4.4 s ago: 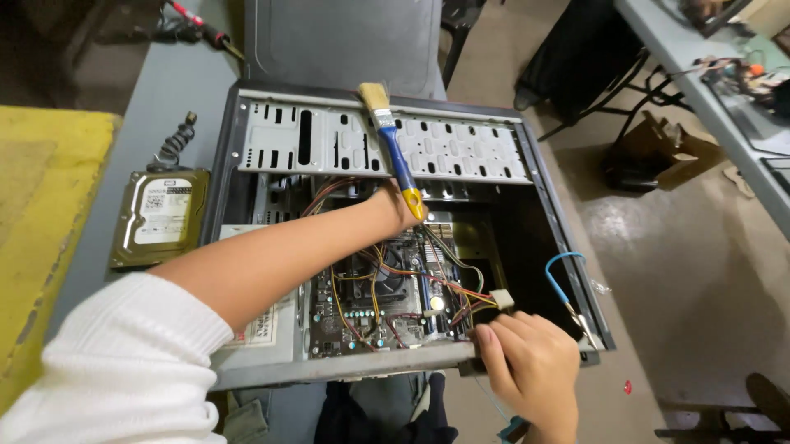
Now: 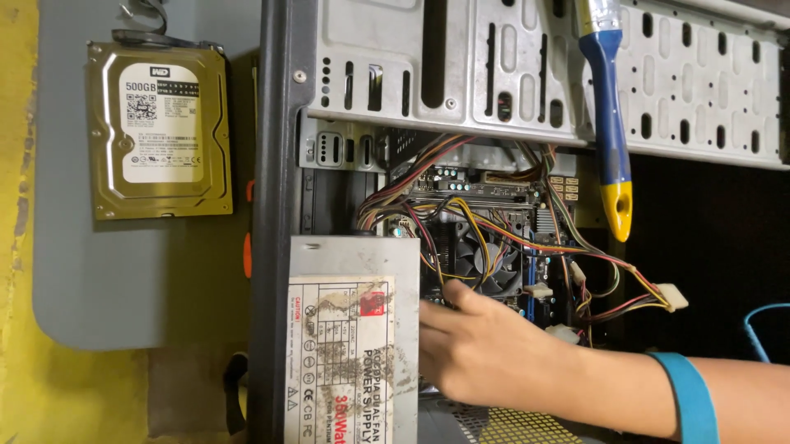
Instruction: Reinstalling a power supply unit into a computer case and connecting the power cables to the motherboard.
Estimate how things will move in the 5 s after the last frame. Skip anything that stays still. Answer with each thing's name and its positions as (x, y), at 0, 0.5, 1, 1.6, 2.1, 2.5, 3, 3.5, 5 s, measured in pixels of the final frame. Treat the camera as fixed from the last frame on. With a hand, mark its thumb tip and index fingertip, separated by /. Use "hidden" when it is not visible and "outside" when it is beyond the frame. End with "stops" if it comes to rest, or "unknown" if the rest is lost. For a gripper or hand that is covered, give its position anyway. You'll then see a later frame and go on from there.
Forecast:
multicolored power cable bundle with white connectors: (611, 277) (611, 277) (611, 277) (611, 277) (611, 277) (611, 277) (611, 277) (724, 237) outside
right hand: (437, 355)/(442, 356) (434, 359)/(430, 354) (446, 375)/(449, 358) outside outside outside/(782, 440) (776, 431)/outside (757, 416)/(742, 438) outside

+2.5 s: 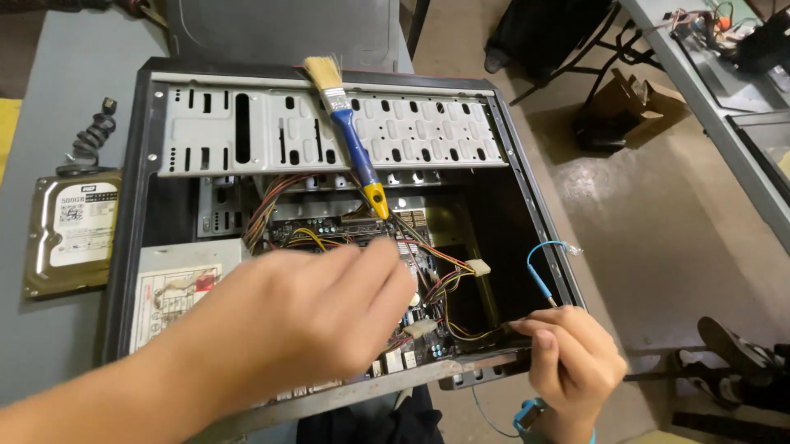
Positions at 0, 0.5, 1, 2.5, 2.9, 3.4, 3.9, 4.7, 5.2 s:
multicolored power cable bundle with white connectors: (444, 265) (444, 265) (459, 216) (465, 245) (453, 261) (434, 234) (443, 252) (383, 225) (380, 223)
left hand: (369, 282)/(384, 285) (484, 269)/(478, 273) (437, 257)/(443, 247) (440, 267)/(429, 258) (394, 273)/(412, 271) (402, 247)/(397, 253) (448, 273)/(417, 170) (361, 217)/(368, 220) (373, 224)/(385, 269)
right hand: (539, 321)/(521, 322) (519, 319)/(528, 349) (521, 322)/(525, 346) (524, 321)/(543, 275) (516, 306)/(590, 241) (476, 309)/(484, 278) (481, 315)/(487, 283) (425, 284)/(425, 249) (384, 254)/(378, 237)

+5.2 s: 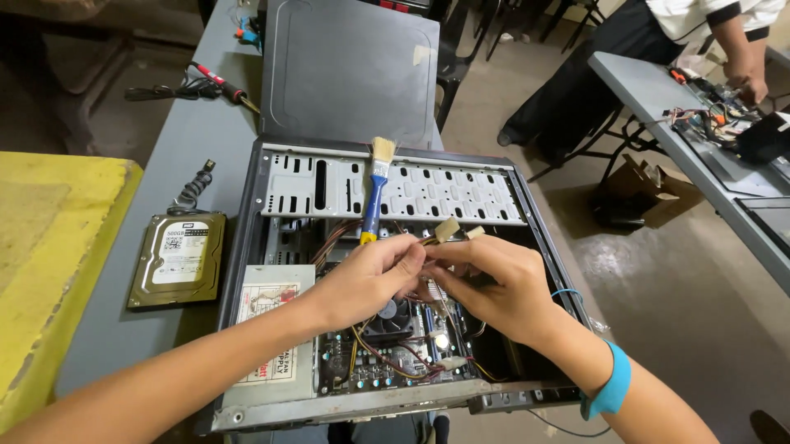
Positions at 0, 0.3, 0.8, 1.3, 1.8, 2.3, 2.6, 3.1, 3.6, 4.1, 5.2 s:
blue and yellow paintbrush: (377, 191) (377, 191) (377, 191) (377, 191) (377, 191) (377, 191) (377, 191) (377, 191) (377, 191) (377, 191) (385, 222)
multicolored power cable bundle with white connectors: (427, 245) (422, 252) (391, 254) (389, 244) (386, 247) (404, 236) (409, 228) (416, 228) (426, 232) (426, 231) (366, 252)
left hand: (422, 245)/(428, 283) (424, 254)/(423, 271) (403, 226)/(412, 220) (379, 213)/(392, 210) (379, 220)/(400, 214) (391, 221)/(403, 204) (401, 224)/(400, 203) (407, 264)/(396, 226) (408, 264)/(408, 259) (402, 251)/(407, 255) (374, 256)/(375, 253)
right hand: (429, 268)/(427, 253) (462, 241)/(449, 224) (422, 262)/(400, 240) (378, 274)/(398, 233) (372, 276)/(392, 233) (373, 268)/(388, 237) (384, 251)/(388, 234) (394, 246)/(396, 238) (399, 249)/(406, 243) (397, 242)/(397, 236) (403, 219)/(403, 206)

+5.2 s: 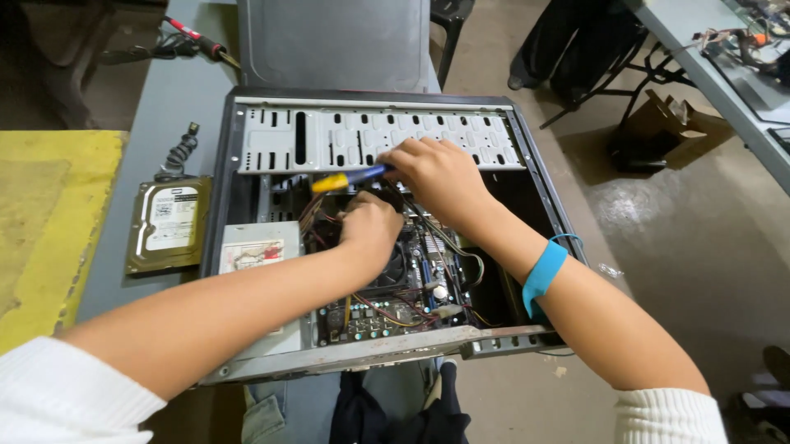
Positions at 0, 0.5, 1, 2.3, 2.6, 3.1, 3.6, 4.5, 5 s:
blue and yellow paintbrush: (368, 174) (420, 114) (428, 110) (467, 93) (464, 94) (461, 94) (457, 97) (295, 199) (196, 211)
multicolored power cable bundle with white connectors: (352, 207) (359, 187) (349, 186) (337, 193) stops
left hand: (365, 213)/(366, 211) (374, 206)/(375, 205) (360, 208)/(344, 203) (454, 239)/(465, 246) (458, 246)/(462, 250) (436, 252)/(449, 251) (392, 244)/(404, 254) (127, 368)/(132, 347) (62, 403)/(79, 386)
right hand: (386, 170)/(386, 156) (424, 132)/(424, 123) (426, 128)/(427, 126) (456, 106)/(447, 113) (450, 108)/(445, 114) (448, 111)/(442, 119) (449, 115)/(439, 107) (299, 207)/(307, 195) (218, 246)/(226, 237)

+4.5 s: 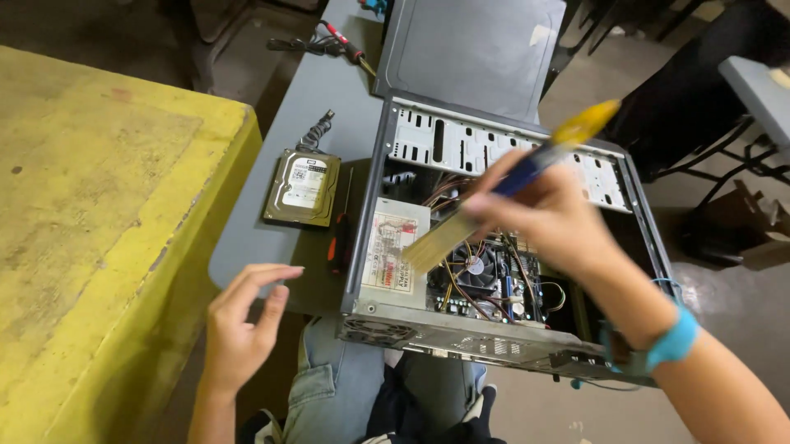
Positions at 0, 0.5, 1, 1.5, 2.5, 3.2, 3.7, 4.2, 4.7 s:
blue and yellow paintbrush: (516, 180) (413, 174) (442, 84) (434, 83) (456, 99) (553, 115) (657, 134) (630, 131) (586, 142)
left hand: (290, 289)/(295, 274) (226, 304)/(239, 294) (244, 295)/(257, 288) (372, 338)/(377, 310) (368, 317)/(373, 312) (365, 315)/(370, 312) (360, 315)/(365, 312) (351, 330)/(354, 323) (358, 330)/(360, 325)
right hand: (481, 192)/(492, 183) (393, 208)/(398, 203) (431, 97)/(425, 90) (413, 80)/(425, 87) (442, 106)/(445, 101) (533, 121)/(540, 122) (642, 148)/(647, 127) (607, 131)/(618, 130) (549, 145)/(561, 142)

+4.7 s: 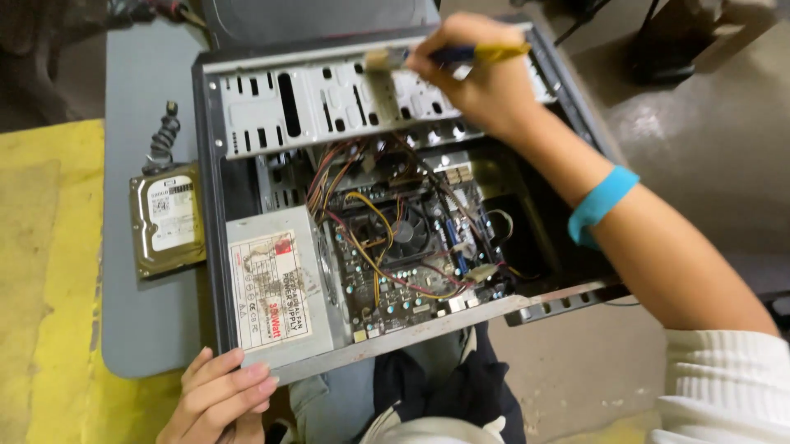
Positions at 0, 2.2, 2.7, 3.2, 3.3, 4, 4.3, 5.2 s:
blue and yellow paintbrush: (447, 55) (401, 100) (310, 131) (356, 121) (373, 119) (442, 78) (446, 79) (421, 50)
right hand: (404, 76)/(415, 67) (412, 124)/(373, 116) (347, 139)/(312, 121) (378, 109)/(365, 119) (395, 109)/(379, 122) (459, 60)/(464, 60) (455, 63)/(441, 62) (433, 45)/(433, 81)

